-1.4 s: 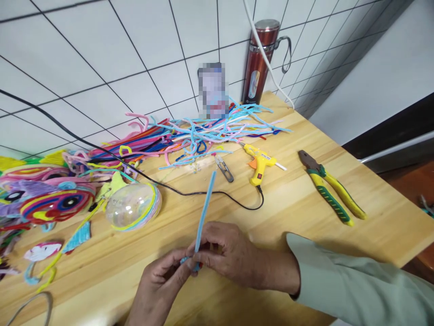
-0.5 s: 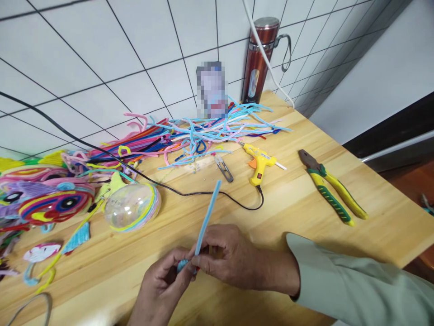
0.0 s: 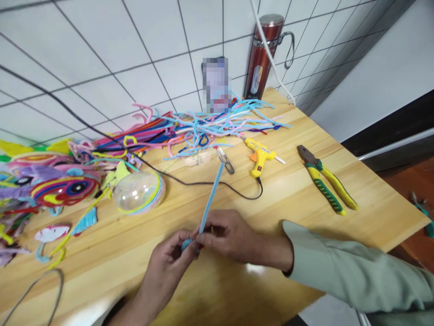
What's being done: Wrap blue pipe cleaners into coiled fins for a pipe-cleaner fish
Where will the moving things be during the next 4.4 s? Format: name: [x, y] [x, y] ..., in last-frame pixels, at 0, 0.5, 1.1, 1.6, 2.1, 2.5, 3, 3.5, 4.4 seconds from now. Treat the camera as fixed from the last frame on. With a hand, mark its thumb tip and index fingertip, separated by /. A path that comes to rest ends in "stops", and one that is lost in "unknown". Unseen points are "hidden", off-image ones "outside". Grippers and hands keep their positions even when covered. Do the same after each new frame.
blue pipe-cleaner coil on red loop: [192, 242] [172, 258] [134, 289] [135, 277] [142, 269] [138, 273] [143, 260] [139, 264] [138, 273]
left hand: [199, 238]/[196, 248] [183, 265]/[181, 252] [134, 291]/[145, 276] [124, 293]/[142, 276] [128, 290]/[150, 263] [121, 303]/[148, 265] [140, 288]/[143, 272] [132, 300]/[147, 269] [118, 307]/[141, 274]
right hand: [192, 238]/[195, 240] [155, 260]/[177, 238] [122, 290]/[141, 253] [134, 288]/[149, 245] [145, 275]/[153, 243] [143, 277]/[151, 244] [148, 264]/[155, 238] [142, 272]/[153, 243] [147, 270]/[140, 244]

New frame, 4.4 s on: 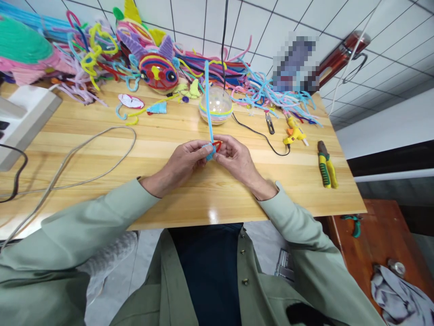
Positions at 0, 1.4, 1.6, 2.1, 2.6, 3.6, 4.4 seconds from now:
left hand: [220, 149]/[214, 152] [214, 150]/[209, 158] [215, 149]/[210, 154] [216, 147]/[208, 157] [210, 144]/[202, 156] [220, 151]/[211, 155] [216, 144]/[207, 156]
right hand: [211, 155]/[209, 139] [214, 152]/[212, 154] [218, 155]/[213, 157] [220, 154]/[215, 156] [218, 156]/[213, 157] [211, 153]/[219, 158] [209, 157]/[216, 155]

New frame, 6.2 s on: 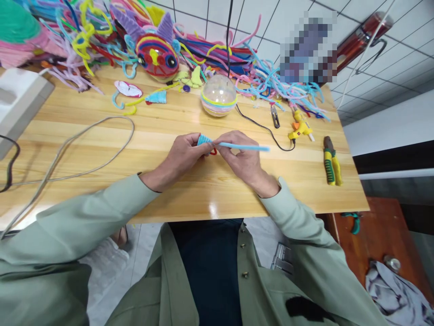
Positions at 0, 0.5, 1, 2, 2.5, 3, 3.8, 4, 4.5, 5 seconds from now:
left hand: [218, 146]/[209, 153] [214, 141]/[211, 141] [216, 137]/[210, 147] [218, 138]/[210, 143] [218, 150]/[214, 131] [214, 147]/[214, 148] [222, 149]/[215, 153] [221, 149]/[214, 154] [214, 142]/[209, 145] [213, 139]/[207, 143]
right hand: [216, 143]/[212, 146] [216, 149]/[207, 147] [217, 149]/[208, 148] [205, 143]/[220, 152] [216, 143]/[223, 148] [219, 133]/[220, 151] [217, 135]/[221, 142] [215, 138]/[219, 141] [213, 147]/[210, 149] [214, 152]/[205, 151]

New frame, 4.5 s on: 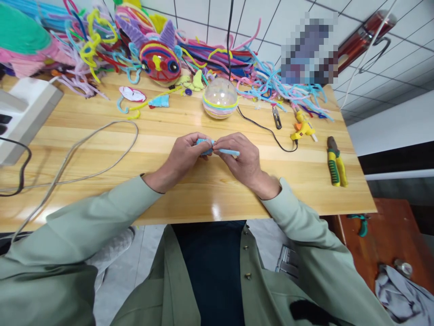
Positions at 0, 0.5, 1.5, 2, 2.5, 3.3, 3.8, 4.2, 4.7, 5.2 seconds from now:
left hand: [215, 145]/[211, 147] [215, 141]/[209, 146] [219, 140]/[215, 145] [218, 142]/[213, 148] [226, 144]/[214, 152] [214, 149]/[215, 151] [221, 154]/[217, 156] [221, 154]/[215, 156] [214, 145]/[209, 145] [215, 140]/[208, 145]
right hand: [215, 149]/[211, 151] [216, 154]/[207, 153] [207, 145]/[220, 151] [209, 147]/[219, 150] [216, 148]/[222, 150] [220, 136]/[225, 151] [221, 137]/[224, 143] [220, 138]/[221, 142] [218, 151]/[209, 152] [219, 154]/[208, 153]

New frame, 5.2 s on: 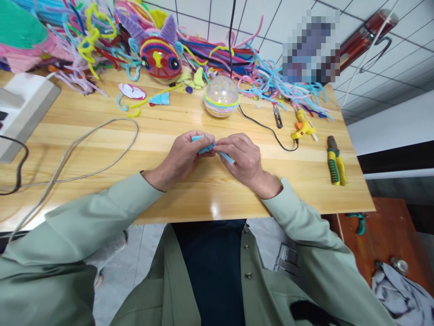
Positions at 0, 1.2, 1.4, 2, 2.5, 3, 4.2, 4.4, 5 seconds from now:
blue pipe-cleaner coil on red loop: [205, 145] [209, 142] [208, 140] [206, 141] [208, 143] [214, 147] [213, 145] [213, 144] [208, 142]
left hand: [216, 139]/[209, 143] [214, 132]/[213, 137] [219, 145]/[213, 136] [217, 144]/[210, 138] [224, 146]/[213, 142] [226, 155]/[221, 151] [226, 153]/[217, 153] [223, 146]/[215, 150] [218, 142]/[211, 143]
right hand: [220, 152]/[209, 151] [215, 143]/[223, 150] [216, 143]/[223, 149] [224, 139]/[220, 135] [219, 148]/[214, 148] [219, 135]/[227, 141] [222, 134]/[227, 142] [224, 132]/[229, 146] [212, 152]/[212, 141]

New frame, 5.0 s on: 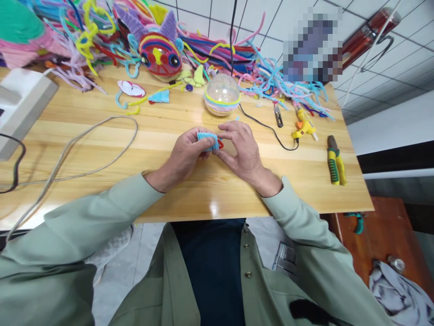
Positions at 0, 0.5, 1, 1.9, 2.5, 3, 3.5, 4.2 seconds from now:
left hand: [219, 141]/[211, 142] [219, 139]/[209, 139] [219, 151]/[216, 150] [221, 152]/[218, 154] [222, 150]/[217, 153] [215, 142]/[211, 142] [221, 136]/[212, 143] [220, 133]/[213, 141]
right hand: [212, 151]/[213, 139] [211, 147]/[217, 162] [226, 126]/[228, 147] [223, 139]/[221, 138] [222, 142]/[220, 141] [217, 152]/[212, 153] stops

